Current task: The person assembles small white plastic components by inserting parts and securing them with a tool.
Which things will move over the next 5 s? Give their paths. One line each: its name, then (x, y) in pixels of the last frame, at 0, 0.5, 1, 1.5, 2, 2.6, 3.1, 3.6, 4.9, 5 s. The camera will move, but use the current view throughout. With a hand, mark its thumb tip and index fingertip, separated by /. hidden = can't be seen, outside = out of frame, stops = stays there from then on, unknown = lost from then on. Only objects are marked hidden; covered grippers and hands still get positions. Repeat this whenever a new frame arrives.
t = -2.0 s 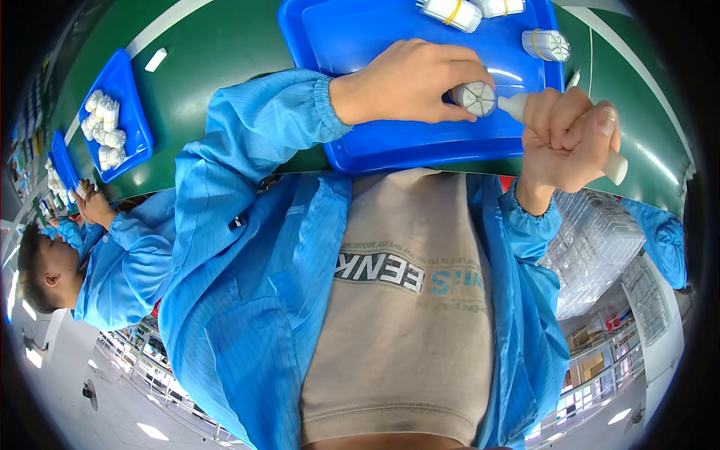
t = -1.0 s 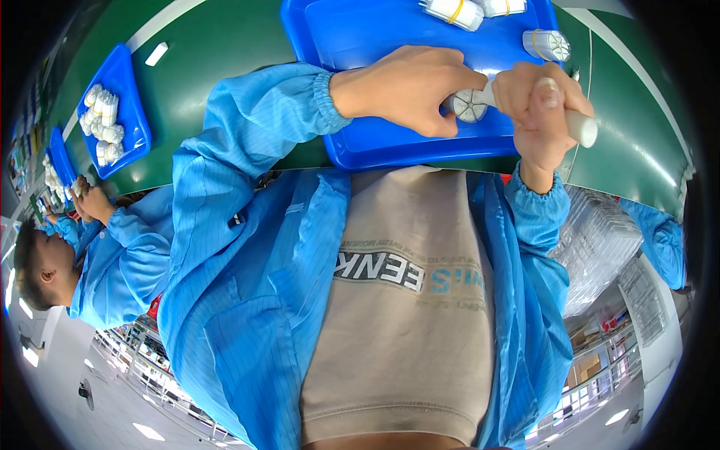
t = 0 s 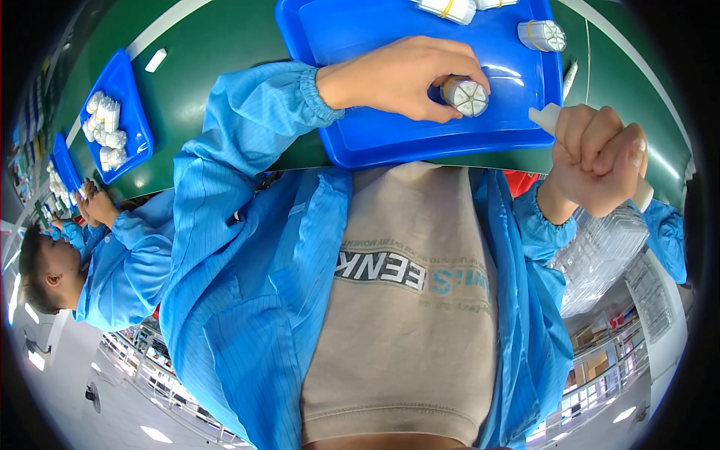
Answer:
rubber-banded bundle of white plastic parts: (466, 96) (463, 100) (458, 101) (454, 100) (455, 98) (454, 99) (459, 69) (448, 75) stops
white hammer-shaped plastic tool: (593, 154) (575, 133) (552, 91) (511, 75) stops
tape-wrapped metal pick: (569, 79) (569, 79) (569, 79) (569, 79) (568, 68) (555, 170) (521, 164) (568, 132) (536, 165) (535, 165)
left hand: (457, 113)/(482, 91) (462, 119)/(467, 79) (465, 127)/(459, 86) (461, 132)/(454, 85) (464, 130)/(460, 81) (464, 124)/(457, 81) (477, 103)/(492, 87) (474, 107)/(484, 92) (481, 114)/(477, 75) (483, 110)/(477, 71)
right hand: (633, 145)/(602, 165) (608, 106)/(580, 139) (556, 58)/(551, 45) (579, 88)/(584, 89) (565, 71)/(568, 77) (623, 154)/(573, 163) (526, 117)/(520, 101) (582, 143)/(566, 111) (477, 148)/(511, 132) (478, 146)/(512, 129)

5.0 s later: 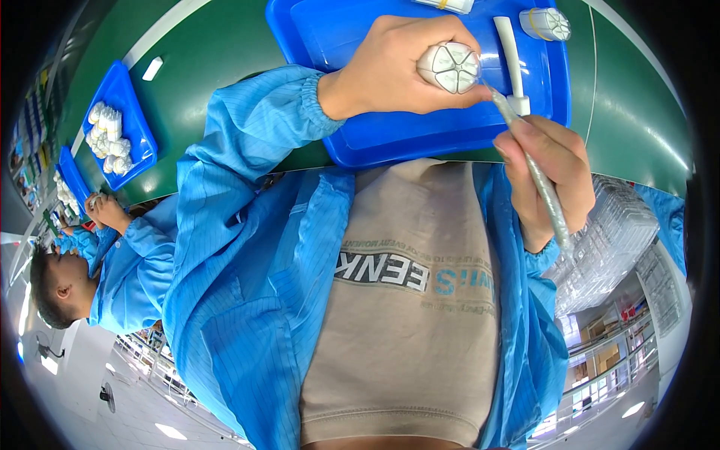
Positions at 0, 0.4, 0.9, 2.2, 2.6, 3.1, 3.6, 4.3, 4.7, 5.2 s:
rubber-banded bundle of white plastic parts: (450, 67) (453, 87) (453, 75) (445, 84) (441, 67) (445, 74) (450, 58) (456, 63) (459, 69) (470, 76)
tape-wrapped metal pick: (536, 169) (528, 164) (551, 174) (589, 139) (530, 166) (525, 166) (531, 110) (528, 109) (541, 105) (543, 97)
left hand: (485, 103)/(476, 62) (479, 116)/(478, 79) (489, 119)/(480, 73) (477, 116)/(476, 84) (477, 96)/(473, 69) (477, 103)/(479, 62) (464, 75)/(460, 27) (463, 71)/(461, 32) (465, 73)/(464, 38) (467, 70)/(475, 47)
right hand: (480, 142)/(515, 124) (476, 138)/(499, 118) (494, 152)/(533, 134) (558, 119)/(555, 94) (475, 137)/(504, 117) (477, 144)/(497, 115) (495, 98)/(491, 73) (492, 91)/(490, 69) (523, 88)/(511, 68) (535, 80)/(510, 67)

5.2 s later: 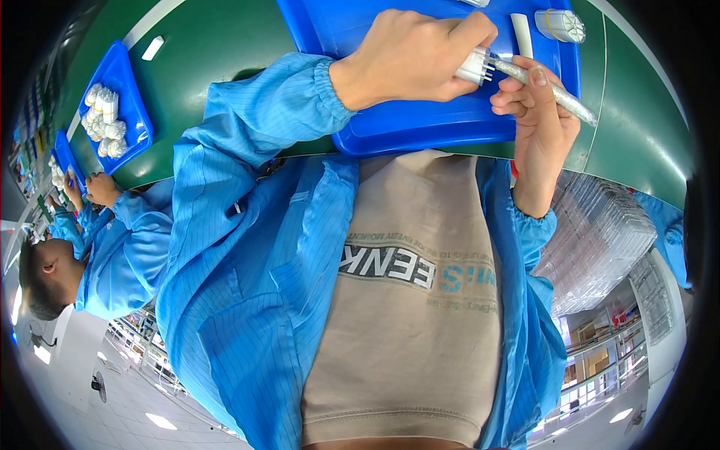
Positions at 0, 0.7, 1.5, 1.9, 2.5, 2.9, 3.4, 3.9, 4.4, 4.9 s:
rubber-banded bundle of white plastic parts: (472, 65) (476, 68) (473, 71) (477, 67) (479, 85) (478, 83) (476, 86) (474, 86) (471, 84) (464, 81)
white hammer-shaped plastic tool: (525, 53) (525, 53) (525, 53) (525, 53) (527, 64) (608, 135) (576, 80) (548, 66) (523, 92) (556, 104)
tape-wrapped metal pick: (547, 90) (549, 96) (546, 95) (607, 147) (587, 65) (587, 65) hidden hidden hidden hidden
left hand: (470, 59)/(479, 37) (480, 71)/(482, 42) (478, 73)/(481, 40) (490, 88)/(493, 42) (483, 107)/(492, 73) (473, 109)/(500, 78) (473, 110)/(489, 75) (461, 112)/(484, 70) (461, 109)/(482, 73) (461, 102)/(485, 70)
right hand: (539, 73)/(514, 59) (539, 81)/(514, 65) (540, 81)/(513, 69) (614, 118)/(584, 112) (519, 68)/(533, 57) (604, 119)/(581, 111) (637, 92)/(580, 25) (608, 70)/(560, 56) (549, 92)/(539, 101) (605, 107)/(577, 117)

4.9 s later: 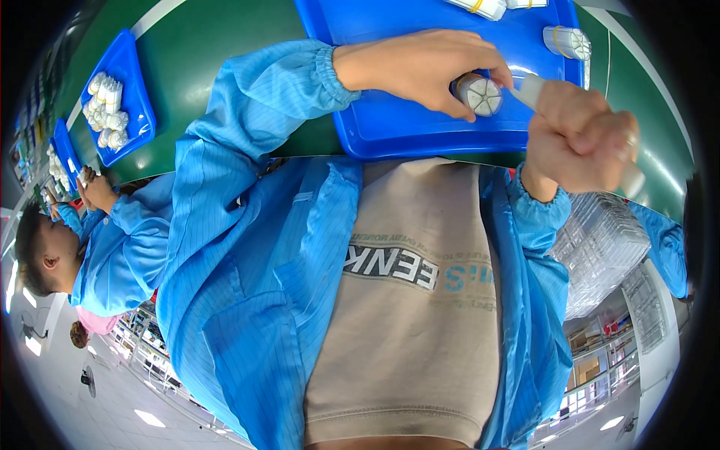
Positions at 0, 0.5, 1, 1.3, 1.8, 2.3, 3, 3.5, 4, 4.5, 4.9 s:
rubber-banded bundle of white plastic parts: (478, 93) (484, 99) (476, 102) (472, 101) (472, 101) (472, 107) (481, 105) stops
white hammer-shaped plastic tool: (581, 133) (586, 124) (578, 97) (508, 80) stops
tape-wrapped metal pick: hidden hidden hidden hidden (619, 106) (546, 145) (549, 153) (548, 116) (553, 122) (544, 114) (553, 119)
left hand: (474, 113)/(499, 84) (469, 112)/(502, 91) (474, 124)/(492, 88) (470, 130)/(486, 89) (468, 132)/(488, 91) (465, 134)/(485, 99) (481, 127)/(477, 90) (479, 112)/(471, 82) (481, 104)/(463, 80) (484, 112)/(463, 83) (481, 107)/(463, 82)
right hand: (613, 130)/(586, 136) (624, 110)/(596, 128) (598, 76)/(574, 68) (585, 89)/(580, 77) (610, 98)/(611, 101) (545, 122)/(532, 113) (554, 128)/(539, 117) (574, 106)/(538, 96) (572, 109)/(538, 99) (564, 98)/(529, 95) (576, 103)/(540, 100)

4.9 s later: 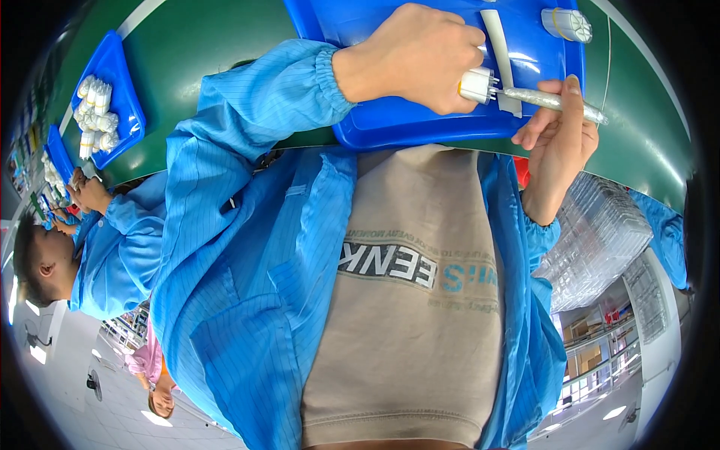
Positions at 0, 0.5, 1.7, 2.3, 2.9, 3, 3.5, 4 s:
rubber-banded bundle of white plastic parts: (476, 84) (476, 83) (473, 91) (485, 67) (479, 62) (479, 62) (481, 64) (479, 72)
white hammer-shaped plastic tool: (503, 61) (503, 61) (503, 61) (503, 61) (547, 77) (579, 90) (583, 76) (569, 84)
tape-wrapped metal pick: (552, 102) (552, 104) (546, 94) (614, 105) (608, 48) stops
left hand: (476, 91)/(457, 65) (476, 91)/(458, 65) (474, 103)/(459, 71) (479, 86)/(499, 57) (473, 84)/(505, 62) (479, 86)/(505, 54) (476, 85)/(501, 57) (475, 92)/(496, 58)
right hand: (576, 86)/(538, 82) (577, 89)/(539, 82) (569, 73)/(532, 77) (623, 100)/(624, 111) (533, 67)/(535, 51) (567, 72)/(555, 54) (630, 79)/(592, 30) (630, 99)/(587, 85)

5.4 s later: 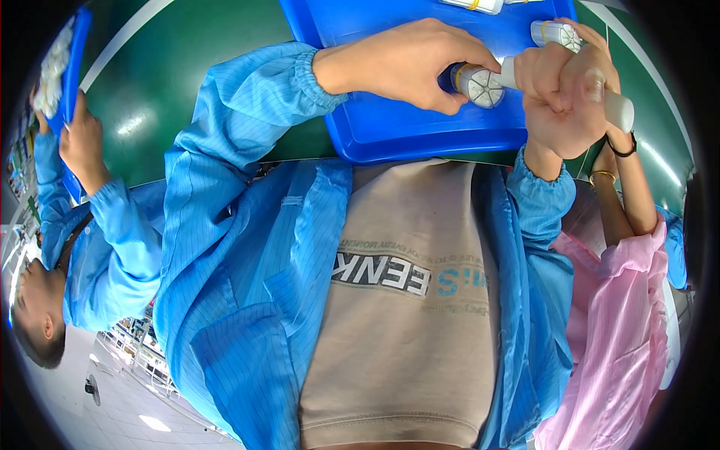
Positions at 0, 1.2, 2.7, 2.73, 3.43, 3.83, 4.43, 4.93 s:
white hammer-shaped plastic tool: (562, 90) (560, 78) (538, 42) (536, 48) (617, 127) (579, 107) (555, 117) (581, 132)
rubber-banded bundle of white plastic parts: (556, 36) (556, 36) (506, 27) (503, 31) (470, 59) (478, 93) (483, 99) (484, 91)
right hand: (594, 82)/(568, 94) (580, 64)/(565, 87) (502, 46)/(517, 13) (497, 51)/(509, 15) (645, 108)/(612, 106) (615, 94)/(580, 105) (561, 85)/(554, 111) (622, 126)/(590, 139)

